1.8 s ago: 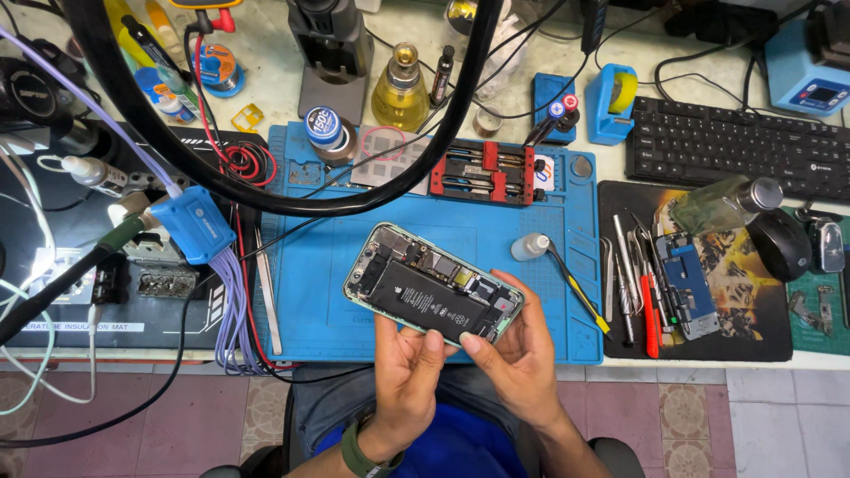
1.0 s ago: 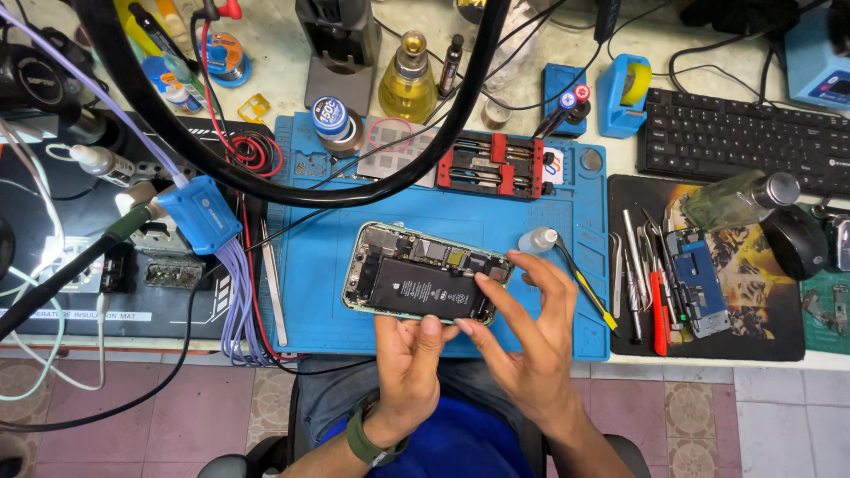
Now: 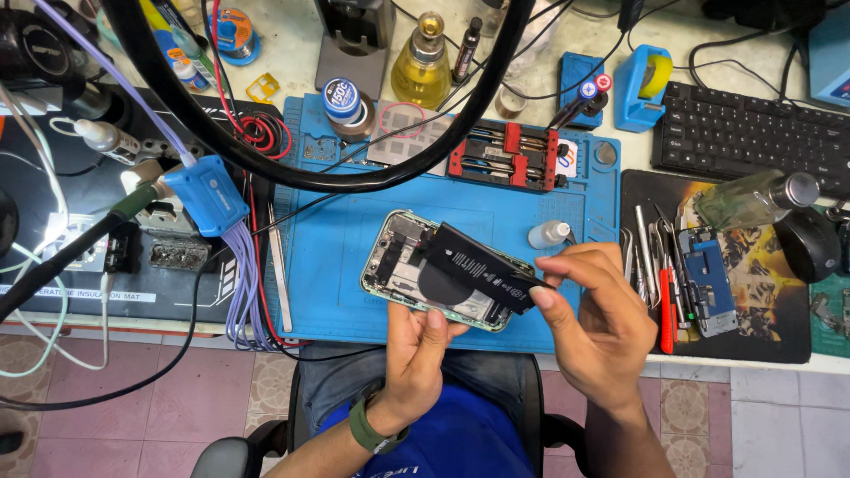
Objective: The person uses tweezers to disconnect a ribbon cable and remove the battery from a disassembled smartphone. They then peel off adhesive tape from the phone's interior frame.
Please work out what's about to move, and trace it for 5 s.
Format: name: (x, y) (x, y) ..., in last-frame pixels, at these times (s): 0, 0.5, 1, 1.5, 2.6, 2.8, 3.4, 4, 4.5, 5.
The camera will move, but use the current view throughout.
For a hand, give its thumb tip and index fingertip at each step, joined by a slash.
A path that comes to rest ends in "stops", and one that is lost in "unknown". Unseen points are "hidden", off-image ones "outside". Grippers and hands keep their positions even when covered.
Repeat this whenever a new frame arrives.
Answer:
opened mint-green smartphone: (445, 272) (442, 272) (451, 272) (455, 280) (425, 285) (425, 286) (420, 287) (420, 280) (426, 279) (427, 277)
black phone battery: (481, 270) (445, 292) (454, 291) (472, 294) (485, 247) stops
left hand: (438, 311)/(436, 273) (434, 308)/(429, 264) (441, 310)/(438, 265) (426, 308)/(442, 275) (400, 319)/(403, 278) (400, 321)/(404, 282) (400, 322)/(407, 292) (400, 320)/(410, 296) (406, 317)/(416, 298) (404, 316)/(408, 283)
right hand: (526, 292)/(536, 267) (492, 304)/(498, 287) (501, 298)/(508, 285) (528, 297)/(532, 287) (452, 331)/(450, 312) (451, 333)/(449, 314) (441, 327)/(450, 310) (430, 319)/(442, 304) (431, 320)/(446, 310) (441, 324)/(449, 311)

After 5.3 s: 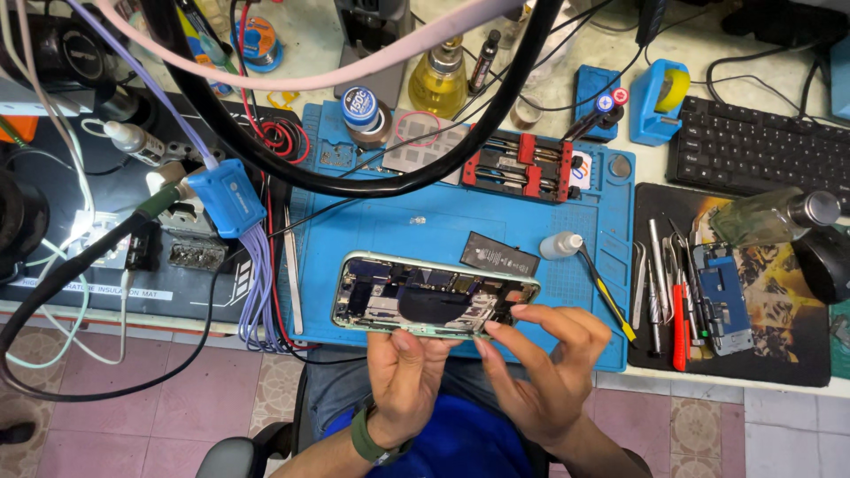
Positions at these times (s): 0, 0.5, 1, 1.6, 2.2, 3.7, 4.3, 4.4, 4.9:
opened mint-green smartphone: (436, 296) (440, 310) (437, 325) (433, 319) (438, 309) (457, 288) (456, 284) stops
left hand: (404, 334)/(411, 288) (451, 354)/(418, 294) (458, 353)/(440, 308) (449, 349)/(410, 293) (454, 347)/(417, 289) (431, 345)/(439, 291) (428, 341)/(436, 283) (427, 338)/(434, 281) (425, 345)/(428, 279)
right hand: (478, 341)/(492, 329) (482, 349)/(486, 343) (479, 360)/(483, 344) (478, 372)/(479, 338) (501, 350)/(512, 341) (468, 334)/(479, 322) (476, 332)/(477, 320) (477, 329)/(481, 314) (474, 322)/(478, 306)

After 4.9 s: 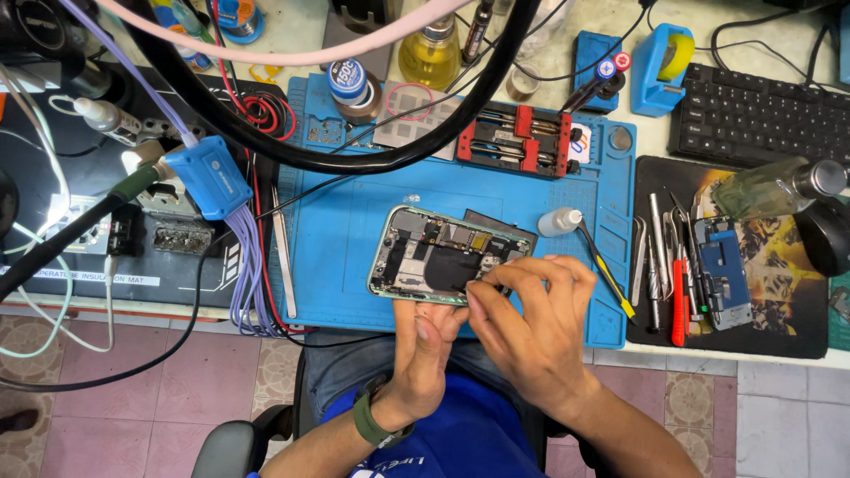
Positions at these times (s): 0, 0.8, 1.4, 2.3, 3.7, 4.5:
opened mint-green smartphone: (450, 258) (464, 258) (453, 253) (450, 267) (458, 270) (457, 276)
left hand: (421, 323)/(424, 256) (419, 326)/(442, 251) (402, 310)/(428, 239) (457, 308)/(430, 265) (449, 308)/(446, 262) (409, 328)/(429, 255)
right hand: (471, 298)/(475, 282) (472, 298)/(482, 283) (483, 309)/(481, 291) (503, 321)/(512, 306) (569, 314)/(584, 303) (551, 305)/(556, 295)

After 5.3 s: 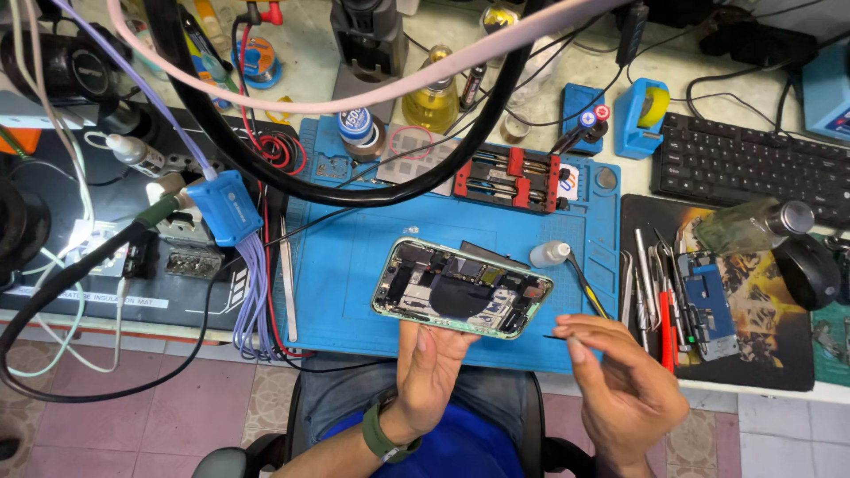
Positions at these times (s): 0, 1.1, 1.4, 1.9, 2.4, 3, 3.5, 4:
left hand: (423, 331)/(438, 273) (438, 333)/(447, 285) (451, 332)/(455, 289) (470, 337)/(460, 299) (454, 333)/(455, 295) (464, 334)/(460, 297) (463, 336)/(451, 299) (460, 338)/(464, 306)
right hand: (569, 341)/(578, 329) (504, 341)/(505, 329) (503, 353)/(497, 344) (499, 345)/(501, 331) (509, 355)/(503, 339) (517, 358)/(500, 340) (490, 360)/(488, 341) (487, 358)/(490, 340)

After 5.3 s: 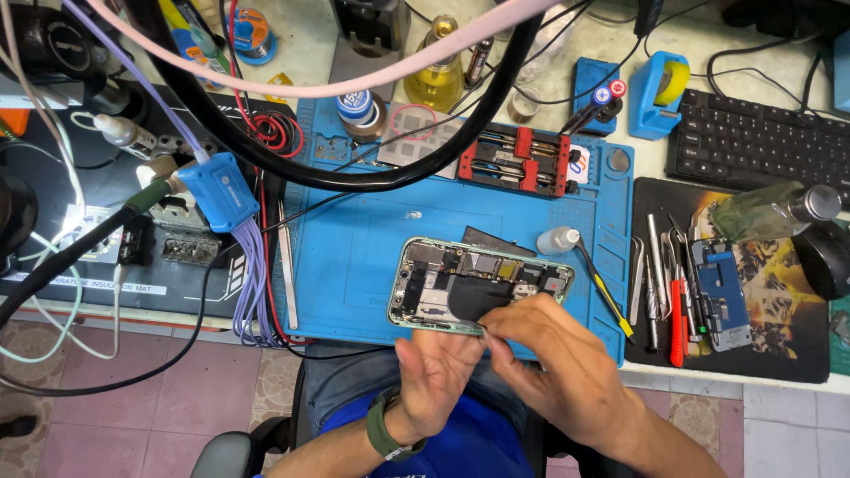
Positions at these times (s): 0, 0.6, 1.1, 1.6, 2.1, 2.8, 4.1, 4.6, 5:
opened mint-green smartphone: (479, 288) (486, 298) (492, 305) (494, 310) (494, 306) (483, 299) (474, 293) stops
left hand: (393, 347)/(456, 282) (383, 343)/(477, 296) (388, 351)/(474, 308) (394, 350)/(483, 309) (393, 350)/(485, 319) (373, 329)/(456, 277) (375, 334)/(462, 286) (374, 325)/(461, 282) (379, 325)/(458, 277)
right hand: (489, 341)/(494, 317) (475, 359)/(448, 324) (483, 369)/(447, 334) (488, 372)/(449, 342) (476, 368)/(449, 330) (538, 356)/(534, 319) (483, 350)/(450, 321) (476, 336)/(441, 318) (474, 348)/(442, 320)

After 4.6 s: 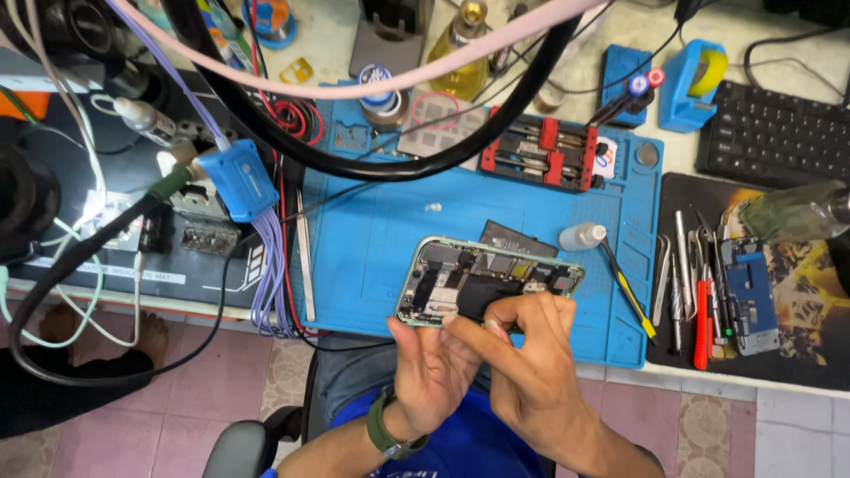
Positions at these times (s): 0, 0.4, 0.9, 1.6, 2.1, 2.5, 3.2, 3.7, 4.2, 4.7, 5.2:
opened mint-green smartphone: (489, 285) (491, 283) (492, 280) (482, 260) (529, 278) (512, 277) (508, 285) (506, 288) (507, 287) (505, 285) (482, 305)
thin black adhesive strip: hidden hidden hidden hidden (653, 280) (621, 287) (608, 306) (602, 312) (604, 307) (608, 290) hidden
left hand: (387, 319)/(475, 279) (392, 319)/(472, 274) (395, 310)/(478, 280) (371, 282)/(445, 231) (443, 288)/(440, 223) (449, 286)/(419, 221) (448, 297)/(407, 231) (460, 301)/(417, 231) (451, 295)/(426, 235) (446, 301)/(418, 243) (470, 342)/(464, 297)
right hand: (490, 334)/(456, 315) (488, 346)/(457, 316) (474, 333)/(447, 312) (532, 317)/(521, 303) (648, 291)/(671, 270) (619, 299)/(650, 286) (607, 308)/(635, 307) (601, 315)/(633, 317) (602, 311)/(635, 312) (607, 299)/(635, 294) (667, 331)/(686, 313)

